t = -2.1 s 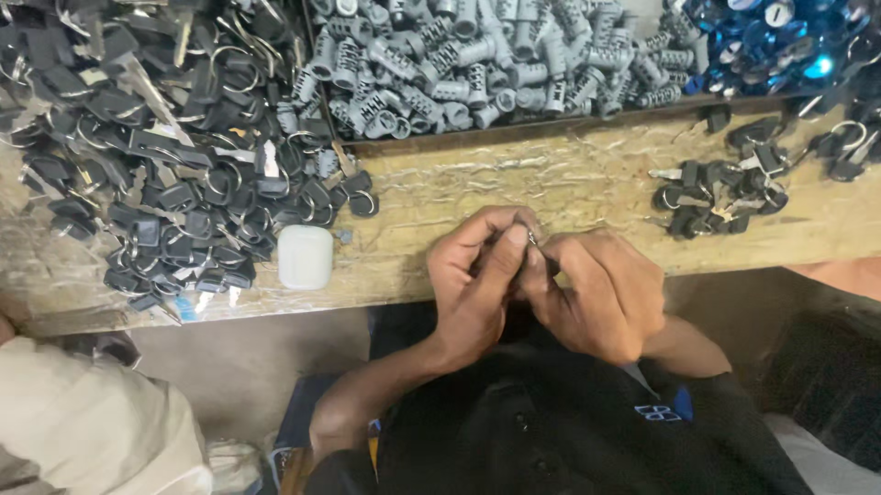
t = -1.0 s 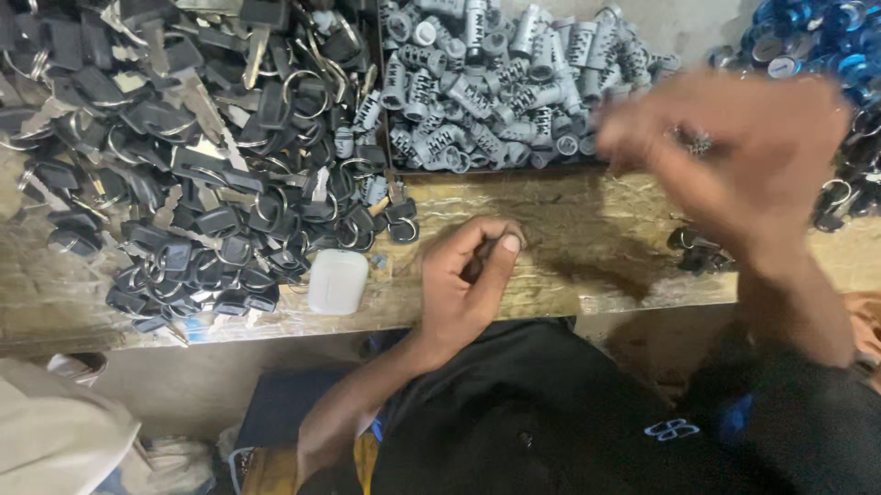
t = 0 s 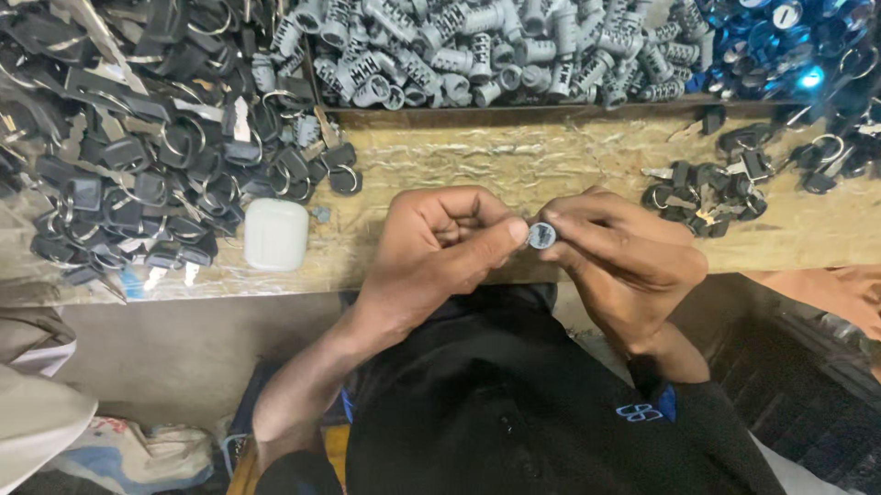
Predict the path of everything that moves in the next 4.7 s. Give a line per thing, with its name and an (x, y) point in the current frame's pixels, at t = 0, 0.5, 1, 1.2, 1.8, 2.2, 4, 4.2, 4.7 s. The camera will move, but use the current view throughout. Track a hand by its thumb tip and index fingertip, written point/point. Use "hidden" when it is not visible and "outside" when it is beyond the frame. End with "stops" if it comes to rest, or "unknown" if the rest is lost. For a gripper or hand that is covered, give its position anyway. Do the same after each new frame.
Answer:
grey lock cylinder: (541, 235) (535, 237) (536, 239) (534, 246) (519, 236) (527, 239) (478, 202) (484, 202) (486, 192)
left hand: (517, 228)/(516, 243) (515, 230)/(516, 239) (524, 232)/(512, 236) (518, 241)/(519, 247) (501, 220)/(495, 236) (509, 234)/(502, 242) (464, 197)/(468, 194) (472, 199)/(477, 193) (475, 193)/(479, 184)
right hand: (544, 248)/(547, 212) (529, 239)/(550, 218) (526, 244)/(553, 226) (526, 251)/(552, 227) (513, 245)/(540, 222) (518, 243)/(550, 227) (702, 56)/(724, 9) (658, 5)/outside outside

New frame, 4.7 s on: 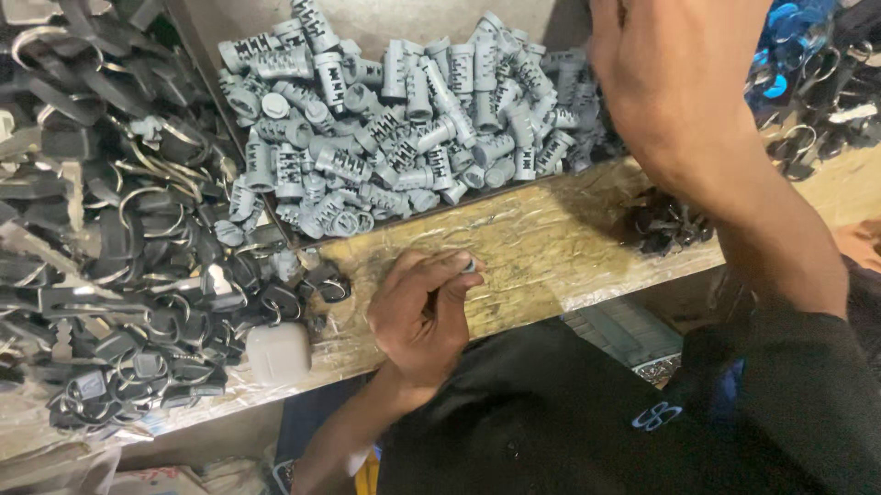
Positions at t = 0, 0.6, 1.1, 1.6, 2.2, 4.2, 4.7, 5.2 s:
grey lock cylinder: (469, 264) (537, 332) (530, 306) (522, 280) (512, 321) (478, 251) stops
blue lock cap: hidden (547, 326) (567, 337) (513, 277) (502, 315) (499, 255) stops
black-headed keys on a ring: hidden hidden hidden hidden (550, 317) (517, 241) stops
left hand: (459, 265)/(461, 259) (515, 325)/(510, 321) (557, 335)/(565, 325) (499, 268)/(494, 258) (492, 308)/(493, 299) (507, 308)/(518, 302) (467, 262)/(455, 262) (452, 273)/(456, 279)
right hand: (623, 16)/(628, 17) (538, 324)/(547, 312) (530, 347)/(551, 335) (774, 185)/(789, 151) (542, 324)/(550, 313) (528, 309)/(517, 311) unknown

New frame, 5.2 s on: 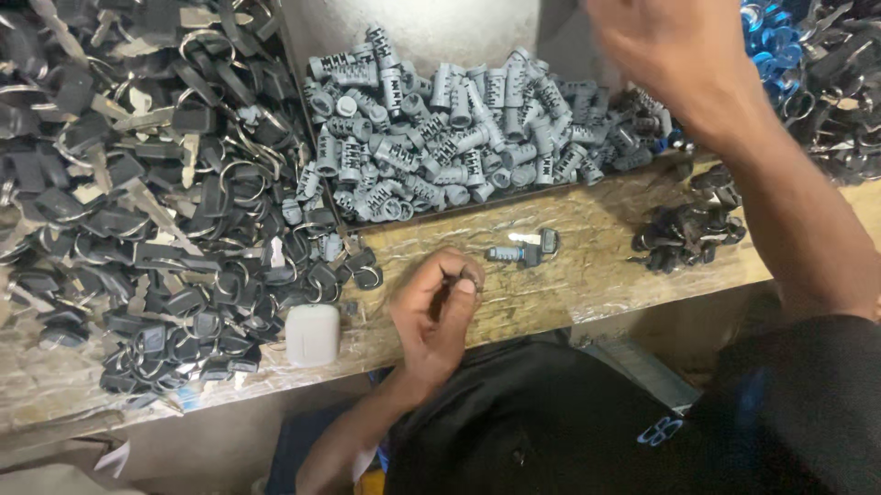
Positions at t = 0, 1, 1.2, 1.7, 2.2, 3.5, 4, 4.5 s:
left hand: (475, 277)/(479, 282) (508, 299)/(503, 295) (473, 267)/(470, 267) (477, 262)/(471, 265) (458, 255)/(457, 258) (496, 287)/(507, 279) (458, 271)/(459, 270) (450, 257)/(456, 263)

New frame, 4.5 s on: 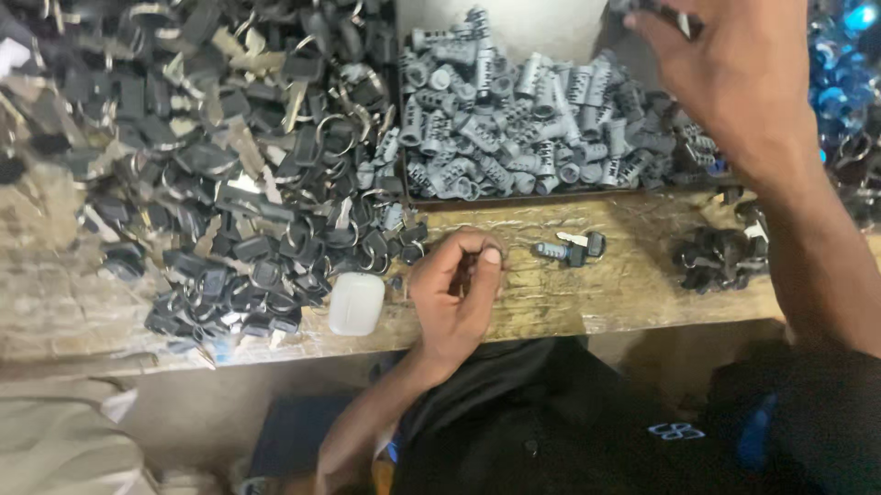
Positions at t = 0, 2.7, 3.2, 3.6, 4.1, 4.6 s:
grey lock cylinder: (626, 8) (519, 270) (511, 260) (577, 307) (531, 295) (490, 284)
blue lock cap: hidden hidden (685, 43) (596, 304) (542, 292) (497, 282)
left hand: (496, 250)/(501, 257) (501, 269)/(516, 254) (498, 256)/(504, 244) (562, 314)/(567, 311) (557, 347)/(563, 339) (492, 287)/(496, 270)
right hand: (639, 27)/outside (743, 43)/(747, 52) (694, 59)/(708, 55) (604, 313)/(619, 301) (552, 342)/(578, 333) (577, 267)/(594, 238)

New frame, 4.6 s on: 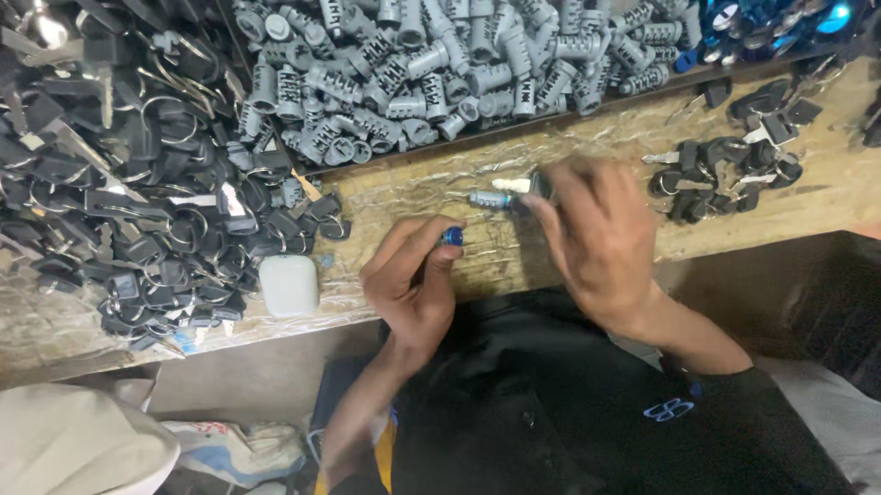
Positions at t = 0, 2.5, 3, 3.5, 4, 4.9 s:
left hand: (450, 243)/(451, 224) (522, 252)/(517, 226) (492, 245)/(498, 212) (476, 201)/(475, 194) (477, 212)/(472, 214) (530, 249)/(525, 248)
right hand: (539, 207)/(550, 171) (660, 53)/(677, 37) (506, 259)/(489, 234) unknown

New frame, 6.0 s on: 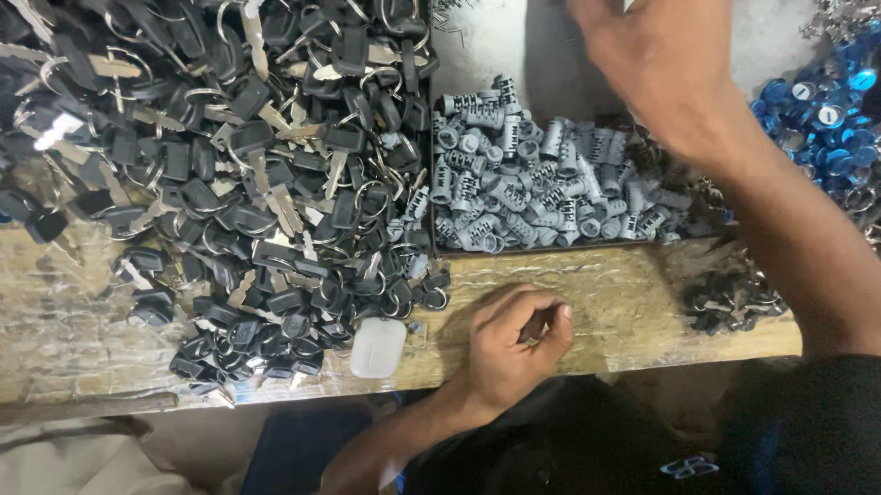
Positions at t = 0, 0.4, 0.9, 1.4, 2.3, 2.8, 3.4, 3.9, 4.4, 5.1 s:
grey lock cylinder: hidden hidden hidden hidden hidden (667, 207) (659, 316) (607, 343) (599, 346) (592, 334)
left hand: (568, 308)/(558, 304) (560, 299)/(551, 300) (545, 316)/(558, 313) (553, 324)/(558, 319) (562, 322)/(568, 317) (562, 313)/(561, 307) (582, 313)/(593, 318) (596, 335)/(598, 346) (592, 345)/(588, 345) (591, 336)/(591, 329)

